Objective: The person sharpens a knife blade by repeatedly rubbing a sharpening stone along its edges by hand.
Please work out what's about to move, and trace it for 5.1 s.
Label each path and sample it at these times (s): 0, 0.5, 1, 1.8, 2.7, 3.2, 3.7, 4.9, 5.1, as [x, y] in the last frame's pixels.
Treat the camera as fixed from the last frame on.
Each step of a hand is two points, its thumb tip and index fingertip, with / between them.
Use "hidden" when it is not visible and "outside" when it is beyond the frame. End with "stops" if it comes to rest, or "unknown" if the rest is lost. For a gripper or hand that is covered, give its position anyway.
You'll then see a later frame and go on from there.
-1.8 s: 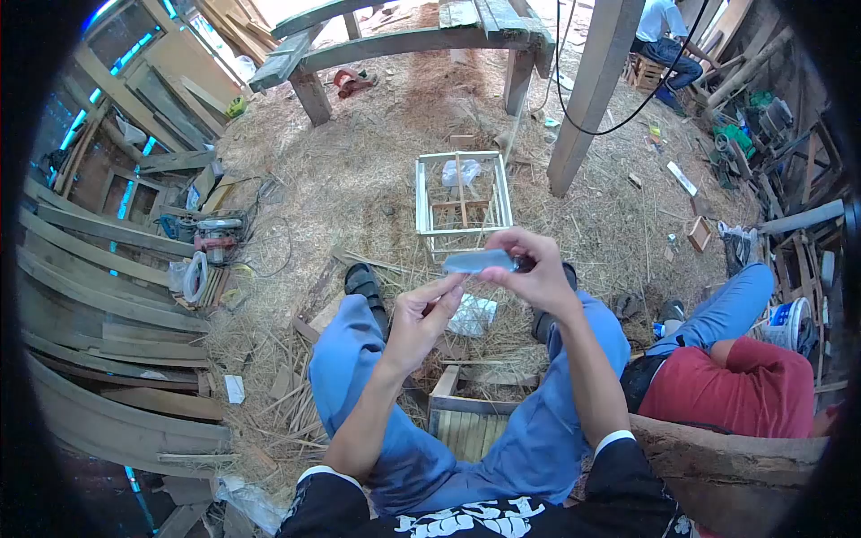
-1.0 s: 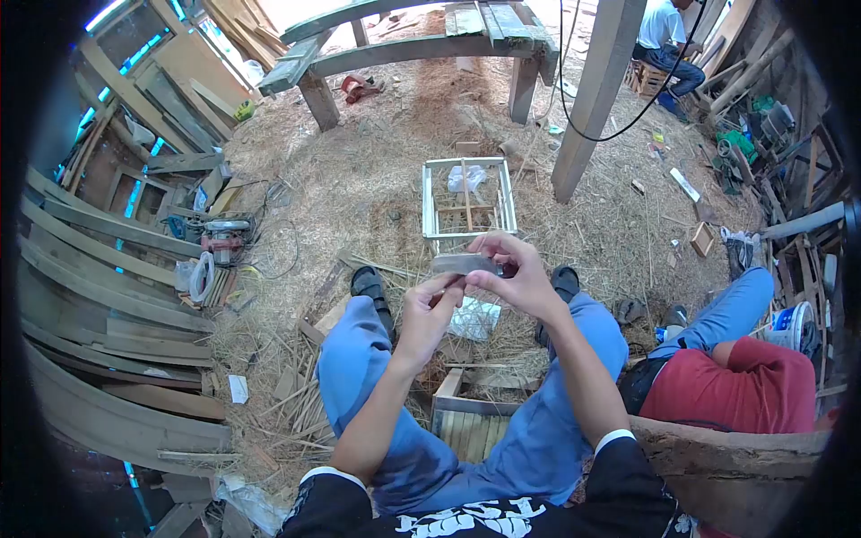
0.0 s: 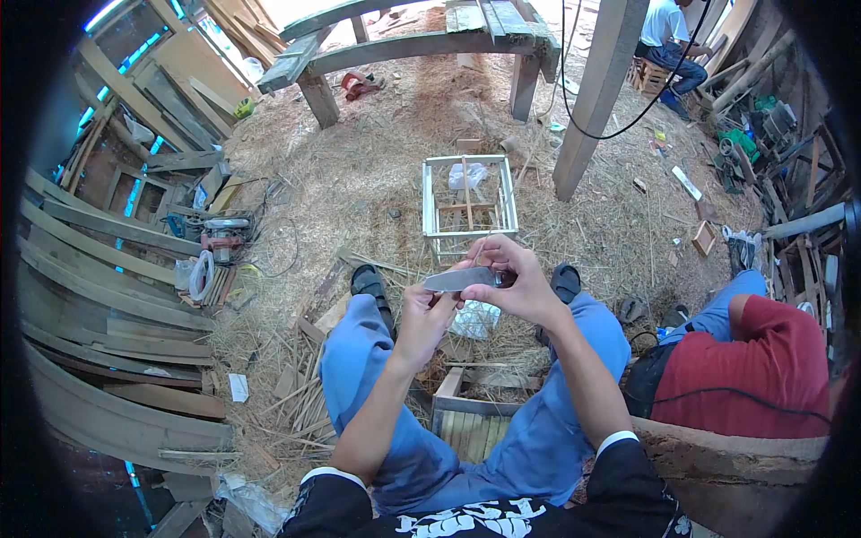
steel knife with dark handle: [475, 278] [477, 280] [516, 235] [495, 256] [478, 258] [465, 280] [509, 227] [466, 284] [468, 285]
thin bamboo strip: [494, 223] [504, 218] [482, 216] [495, 211] [465, 211] [488, 223] [493, 208] [494, 224] [499, 221]
left hand: [461, 285]/[466, 261] [461, 292]/[470, 266] [449, 282]/[457, 263] [468, 279]/[468, 257] [448, 272]/[452, 250] [452, 301]/[463, 262] [459, 287]/[470, 267] [454, 307]/[466, 262] [457, 298]/[469, 262]
right hand: [463, 296]/[473, 255] [471, 296]/[480, 260] [504, 248]/[516, 227] [475, 256]/[480, 255] [471, 273]/[484, 253] [458, 298]/[472, 269] [504, 238]/[517, 233] [460, 304]/[478, 274] [463, 304]/[482, 273]

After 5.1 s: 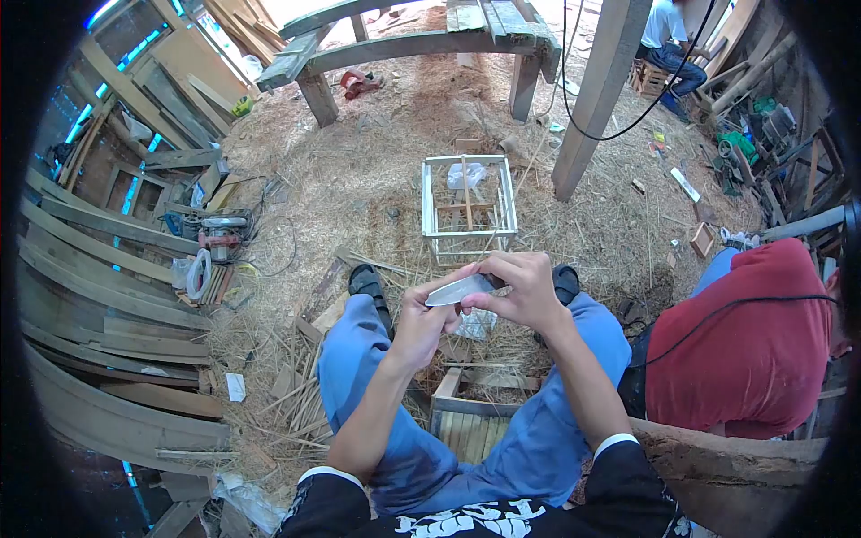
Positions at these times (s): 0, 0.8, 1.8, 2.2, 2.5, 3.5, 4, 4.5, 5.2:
steel knife with dark handle: [470, 286] [481, 265] [521, 231] [512, 237] [537, 220] [459, 254] [479, 235] [484, 233] [551, 196]
thin bamboo strip: [500, 222] [484, 215] [516, 216] [522, 220] [524, 233] [476, 236] [478, 257] [480, 254] [480, 247]
left hand: [458, 300]/[470, 264] [455, 287]/[466, 264] [467, 301]/[478, 278] [468, 304]/[480, 284] [471, 306]/[484, 288] [461, 283]/[468, 261] [466, 290]/[471, 264] [464, 295]/[471, 268] [455, 298]/[463, 272]
right hand: [464, 306]/[483, 274] [472, 279]/[497, 259] [509, 242]/[533, 235] [508, 246]/[530, 236] [532, 227]/[554, 210] [481, 268]/[476, 248] [495, 252]/[494, 233] [500, 250]/[499, 225] [554, 215]/[560, 192]

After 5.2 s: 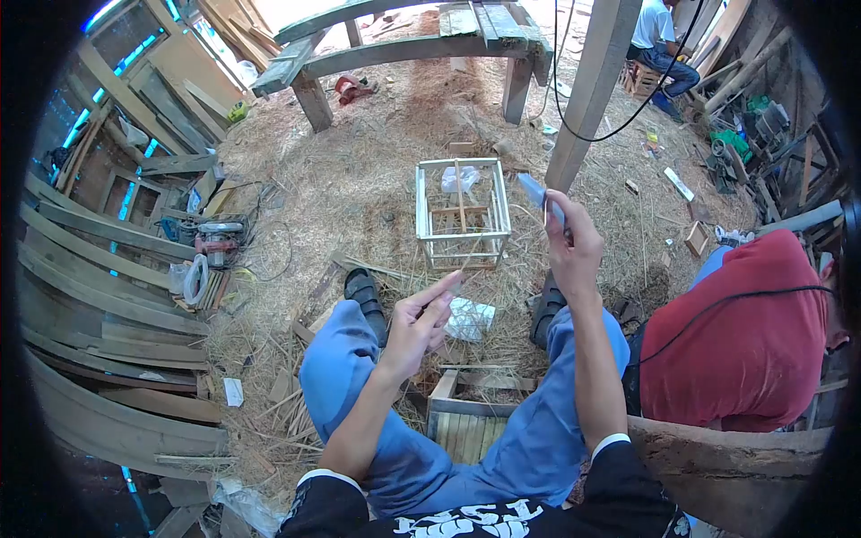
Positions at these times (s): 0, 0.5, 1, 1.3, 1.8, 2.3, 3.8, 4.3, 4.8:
steel knife with dark handle: [541, 196] [495, 227] [482, 245] [489, 263] [468, 260] [483, 227] [461, 282] [470, 263] [506, 222]
thin bamboo strip: [472, 247] [435, 258] [433, 249] [437, 246] [438, 242] [432, 240] [478, 241] [496, 229] [498, 246]
left hand: [448, 298]/[456, 273] [432, 279]/[438, 250] [429, 275]/[434, 247] [429, 275]/[437, 255] [431, 274]/[438, 258] [427, 273]/[432, 258] [449, 291]/[459, 272] [449, 286]/[458, 266] [458, 291]/[467, 277]
right hand: [545, 215]/[549, 192] [504, 243]/[506, 214] [489, 261]/[496, 222] [489, 277]/[491, 237] [479, 274]/[472, 245] [486, 241]/[498, 216] [465, 288]/[473, 266] [465, 277]/[467, 249] [509, 237]/[507, 224]

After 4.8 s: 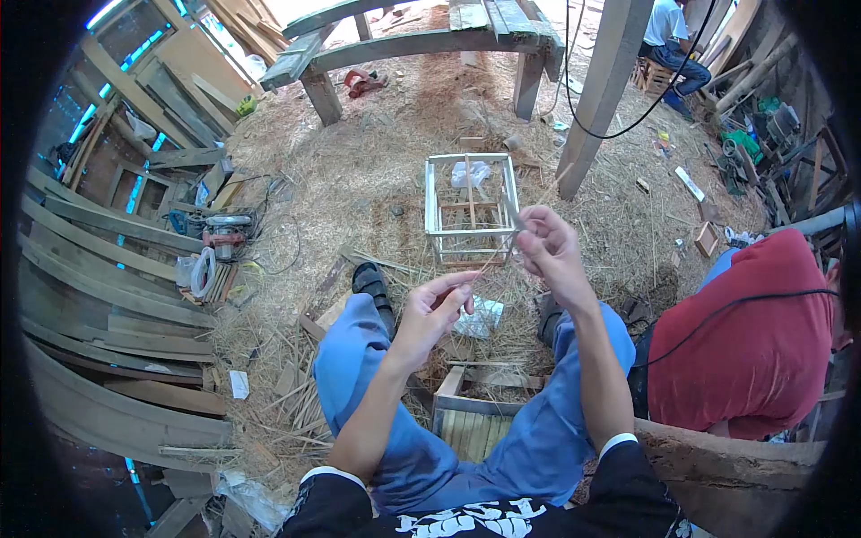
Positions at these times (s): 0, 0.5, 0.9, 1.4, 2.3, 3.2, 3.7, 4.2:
steel knife with dark handle: [517, 219] [498, 239] [476, 265] [494, 248] [490, 247] [494, 254] [512, 240] [471, 275]
thin bamboo strip: [509, 243] [516, 218] [507, 216] [514, 219] [516, 219] [512, 221] [535, 219] [526, 216]
right hand: [520, 234]/[517, 221] [498, 255]/[497, 240] [476, 281]/[478, 260] [495, 261]/[495, 246] [496, 261]/[495, 248] [491, 264]/[489, 252] [521, 236]/[519, 228] [473, 287]/[476, 267]

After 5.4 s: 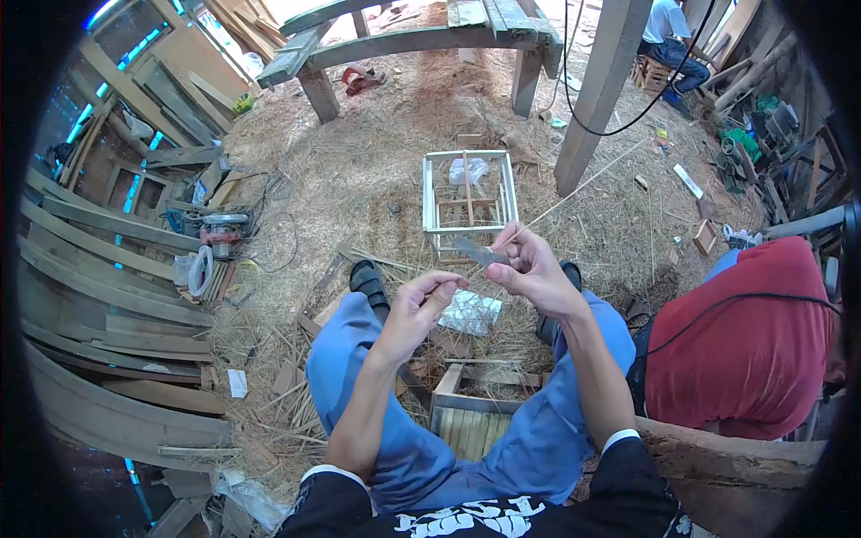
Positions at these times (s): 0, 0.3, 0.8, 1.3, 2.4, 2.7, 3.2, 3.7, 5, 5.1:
steel knife with dark handle: [487, 256] [471, 269] [471, 275] [480, 262] [468, 274] [475, 264] [485, 254] [468, 276] [490, 264] [485, 265]
thin bamboo strip: [545, 214] [535, 216] [539, 227] [552, 223] [533, 226] [543, 230] [547, 234] [539, 242] [558, 234] [556, 234]
left hand: [453, 286]/[466, 283] [455, 285]/[465, 281] [453, 287]/[463, 281] [448, 286]/[458, 281] [448, 289]/[456, 276] [440, 288]/[448, 278] [443, 283]/[445, 273] [449, 288]/[460, 276] stops
right hand: [491, 269]/[496, 251] [474, 285]/[480, 262] [472, 290]/[481, 266] [485, 274]/[492, 256] [465, 287]/[477, 268] [474, 276]/[485, 260] [489, 266]/[499, 256] [464, 291]/[476, 274] [485, 278]/[501, 266] [482, 279]/[499, 269]

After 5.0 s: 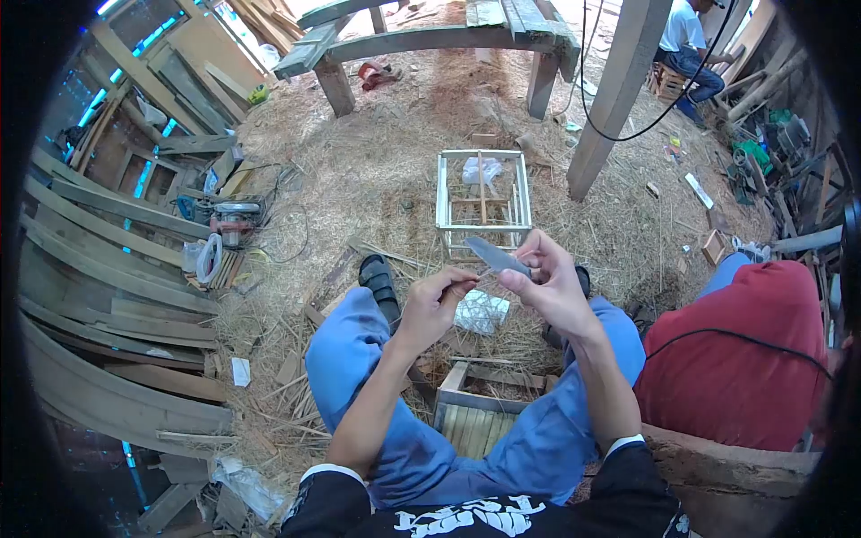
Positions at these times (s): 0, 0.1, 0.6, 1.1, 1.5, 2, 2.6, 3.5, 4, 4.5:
steel knife with dark handle: [504, 261] [499, 262] [490, 270] [551, 223] [511, 239] [503, 242] [486, 239] [488, 251] [479, 268] [489, 269]
thin bamboo strip: [572, 235] [569, 236] [558, 241] [500, 258] [487, 247] [479, 249] [472, 248] [469, 244] [482, 253] [499, 255]
left hand: [465, 284]/[473, 275] [465, 281]/[472, 272] [473, 281]/[480, 267] [456, 260]/[458, 259] [465, 250]/[472, 247] [455, 250]/[462, 249] [449, 252]/[456, 251] [457, 257]/[462, 245] [471, 272]/[480, 254] [474, 282]/[481, 270]
right hand: [499, 274]/[515, 264] [496, 275]/[512, 267] [485, 283]/[501, 271] [550, 238]/[560, 241] [503, 249]/[522, 247] [494, 258]/[521, 245] [484, 259]/[504, 233] [488, 258]/[502, 241] [474, 281]/[498, 259] [485, 283]/[516, 261]

